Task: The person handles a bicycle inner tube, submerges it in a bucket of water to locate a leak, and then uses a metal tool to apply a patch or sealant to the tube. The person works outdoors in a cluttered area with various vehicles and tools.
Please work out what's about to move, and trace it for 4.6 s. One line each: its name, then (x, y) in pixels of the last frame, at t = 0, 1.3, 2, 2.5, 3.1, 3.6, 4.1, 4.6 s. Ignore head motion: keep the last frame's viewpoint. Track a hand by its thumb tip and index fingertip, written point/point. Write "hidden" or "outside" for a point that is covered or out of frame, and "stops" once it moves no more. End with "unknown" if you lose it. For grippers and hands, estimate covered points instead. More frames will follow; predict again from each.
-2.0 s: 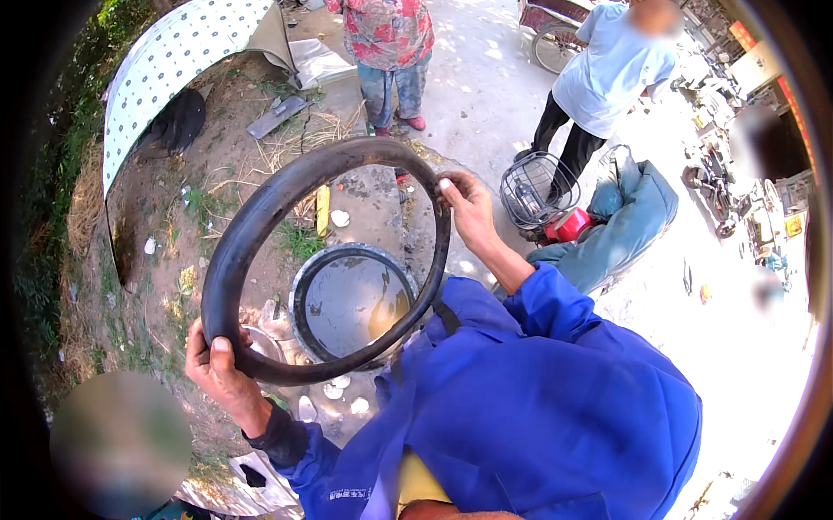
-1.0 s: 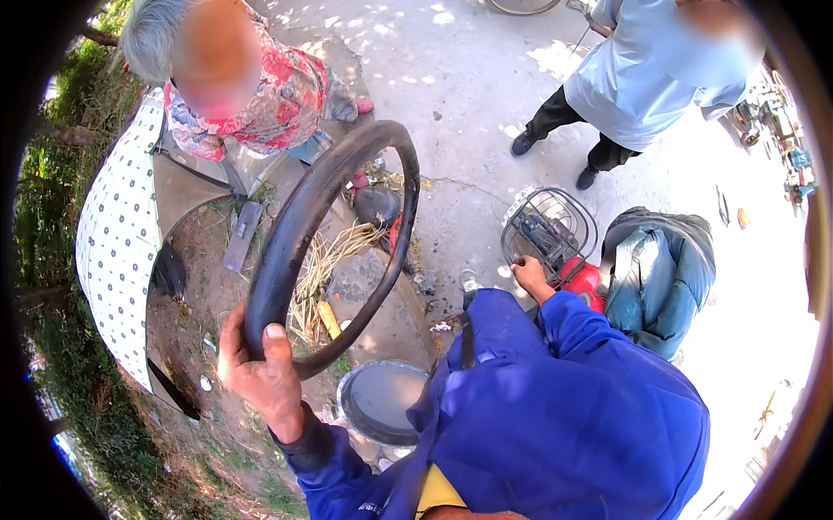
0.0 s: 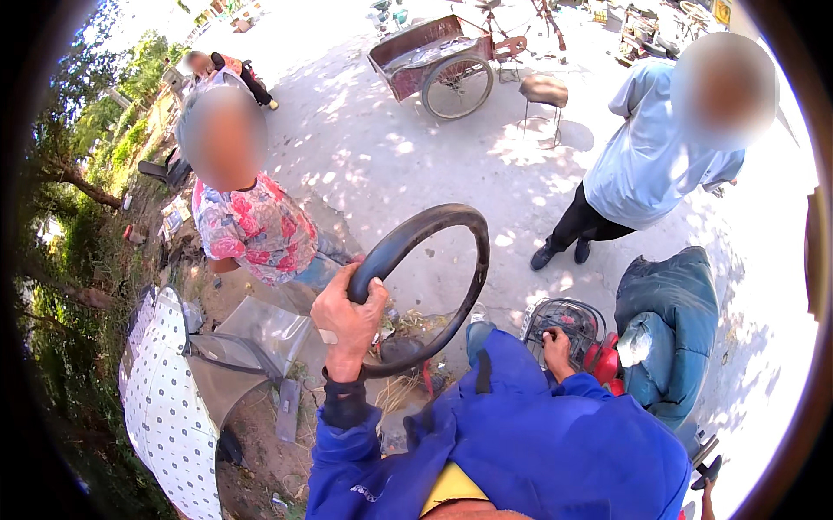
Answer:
black rubber inner tube: (409, 234) (548, 11) (609, 2) (635, 11) (666, 23) (699, 25) (724, 35) (732, 50)
left hand: (373, 280)/(360, 266) (528, 11)/(524, 8) outside (621, 5)/(618, 3) (659, 19)/(654, 19) (691, 20)/(689, 22) (719, 32)/(717, 33) (727, 45)/(724, 44)
right hand: (546, 333)/(546, 331) (561, 242)/(567, 252) (624, 190)/(627, 201) (640, 162)/(640, 172) (714, 129)/(715, 134) (714, 160)/(713, 167) (740, 163)/(739, 165) (754, 128)/(755, 132)

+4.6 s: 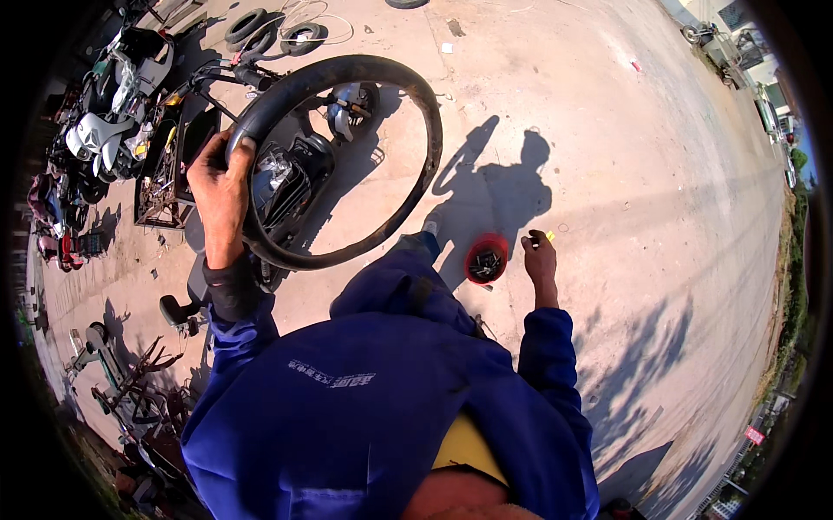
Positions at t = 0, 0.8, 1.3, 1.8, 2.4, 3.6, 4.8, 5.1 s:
black rubber inner tube: (302, 84) outside outside outside outside outside outside outside
left hand: (246, 142)/(245, 138) outside outside outside outside outside outside outside
right hand: (525, 238)/(532, 232) (537, 238)/(533, 243) (577, 17)/(578, 20) (579, 79)/(577, 81) outside outside outside outside

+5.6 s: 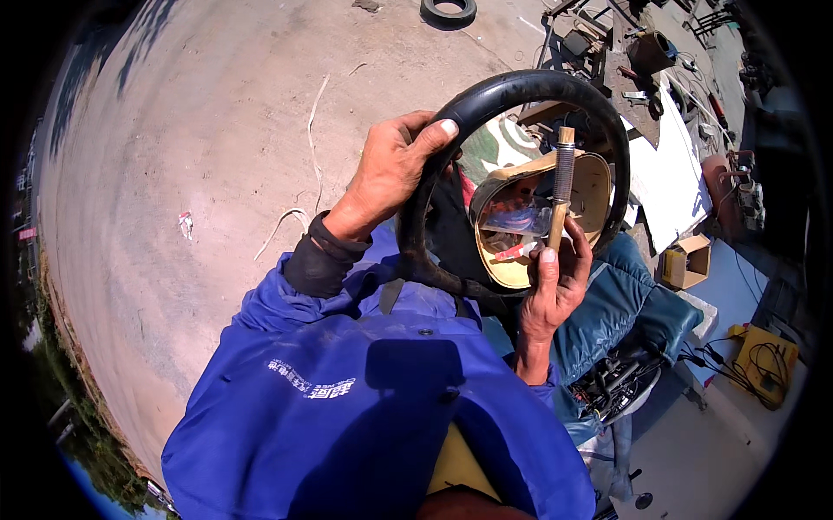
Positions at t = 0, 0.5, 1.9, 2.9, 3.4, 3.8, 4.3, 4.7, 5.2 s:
black rubber inner tube: (495, 95) (521, 85) (524, 107) (524, 113) stops
wooden-handled metal rasp: (562, 188) (488, 121) (491, 157) (493, 165) (489, 177) (488, 171) (483, 144) (489, 134) (487, 160)
left hand: (454, 123)/(457, 136) (467, 116)/(475, 127) (465, 133)/(476, 138) (464, 141)/(476, 145) (450, 143)/(464, 162) (459, 147)/(474, 163) stops
right hand: (553, 248)/(574, 221) (508, 211)/(513, 158) (500, 235)/(507, 192) (501, 229)/(508, 195) (498, 245)/(508, 211) (497, 242)/(507, 208) (497, 220)/(506, 178) (502, 213)/(513, 173) (505, 240)/(511, 198)

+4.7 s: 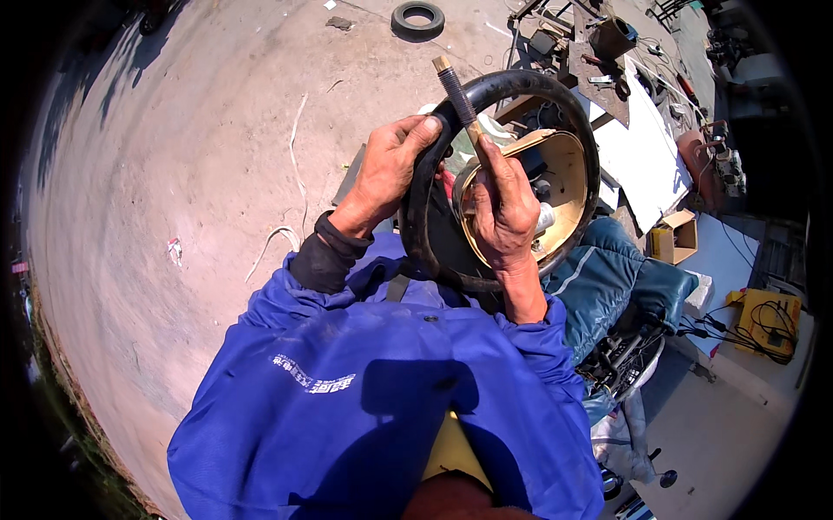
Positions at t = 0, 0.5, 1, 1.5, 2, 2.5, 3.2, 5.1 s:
black rubber inner tube: (492, 88) (492, 92) (491, 100) (494, 98) (481, 105) (496, 114) (493, 105) (511, 121)
wooden-handled metal rasp: (463, 109) (464, 133) (468, 148) (454, 119) (511, 126) (474, 164) (463, 128) (554, 256)
tan plastic tub of repair supplies: (534, 196) (534, 196) (534, 196) (534, 196) (534, 196) (534, 196) (534, 196) (514, 194)
left hand: (433, 120)/(449, 138) (435, 123)/(450, 138) (442, 133)/(455, 145) (440, 131)/(454, 148) (438, 132)/(450, 147) (441, 139)/(455, 154) (437, 140)/(452, 154) (468, 144)/(466, 156)
right hand: (482, 182)/(488, 139) (488, 208)/(488, 163) (488, 222)/(489, 179) (477, 197)/(480, 149) (513, 197)/(525, 161) (487, 222)/(491, 186) (479, 196)/(487, 155) (543, 252)/(537, 255)

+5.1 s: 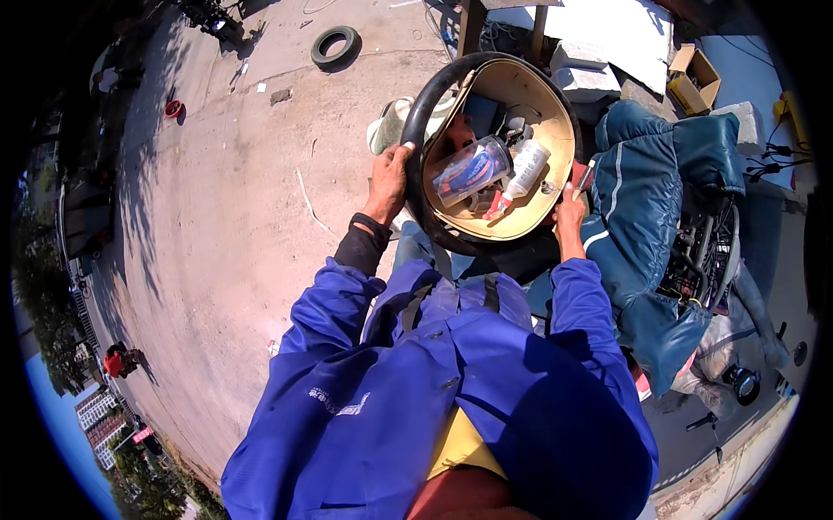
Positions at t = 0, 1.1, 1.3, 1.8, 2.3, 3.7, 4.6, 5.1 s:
black rubber inner tube: (433, 94) (503, 114) (544, 146) (585, 194) (596, 200) (395, 285) (156, 202) (120, 194)
wooden-handled metal rasp: (583, 181) (630, 268) (623, 327) (598, 398) (569, 398) (455, 441) (242, 200) (168, 144)
tan plastic tub of repair supplies: (497, 151) (562, 193) (581, 233) (591, 297) (576, 304) (417, 364) (184, 207) (136, 184)
left hand: (410, 144)/(419, 153) (478, 144)/(479, 155) (522, 162)/(516, 173) (570, 207)/(562, 209) (583, 211)/(578, 208) (372, 290)/(382, 283) (155, 212)/(165, 210) (120, 201)/(127, 200)
right hand: (568, 184)/(566, 189) (590, 263)/(596, 253) (586, 312)/(601, 297) (571, 369)/(580, 363) (548, 367)/(558, 359) (428, 409)/(434, 403) (238, 220)/(242, 208) (173, 170)/(174, 163)

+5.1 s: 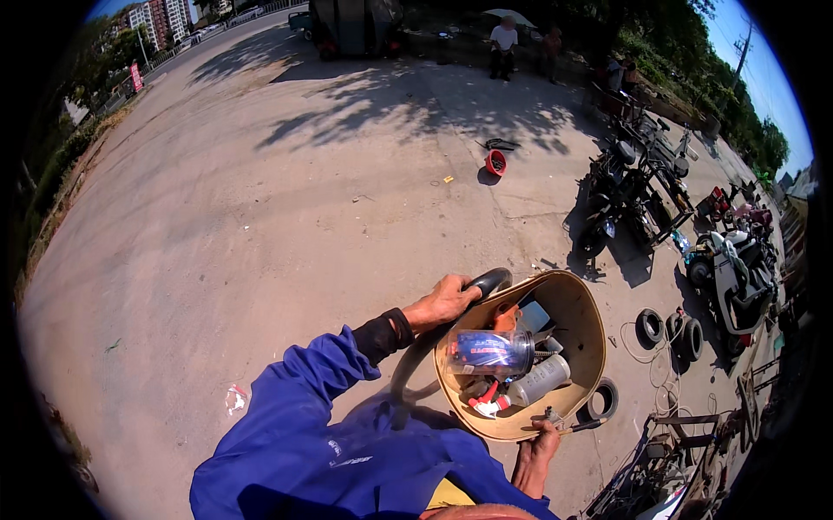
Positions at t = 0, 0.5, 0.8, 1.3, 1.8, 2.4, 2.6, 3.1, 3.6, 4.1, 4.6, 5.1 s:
black rubber inner tube: (487, 282) (488, 179) (456, 121) (439, 93) (422, 68) (411, 49) (413, 48) (403, 39) (413, 37) (420, 33) (414, 26) (413, 29)
wooden-handled metal rasp: (581, 426) (584, 294) (555, 191) (514, 141) (483, 100) (455, 67) (455, 62) (443, 51) (447, 47) (452, 40) (445, 34) (439, 32)
tan plastic tub of repair supplies: (521, 357) (527, 231) (492, 158) (463, 118) (443, 84) (426, 59) (428, 56) (417, 47) (425, 43) (432, 38) (425, 31) (423, 31)
left hand: (478, 293)/(473, 300) (486, 179)/(482, 189) (450, 124)/(448, 133) (436, 93)/(435, 100) (417, 68)/(418, 73) (408, 49)/(408, 53) (409, 49)/(410, 52) (400, 40)/(400, 43) (412, 36)/(412, 39) (419, 32)/(419, 36) (412, 26)/(412, 28) (410, 29)/(410, 31)
right hand: (536, 425)/(541, 416) (548, 293)/(547, 291) (525, 199)/(521, 199) (486, 148)/(487, 147) (464, 106)/(466, 106) (442, 73)/(443, 73) (440, 69)/(442, 69) (431, 55)/(433, 55) (436, 51)/(437, 52) (442, 42)/(444, 46) (436, 36)/(437, 39) (430, 34)/(432, 35)

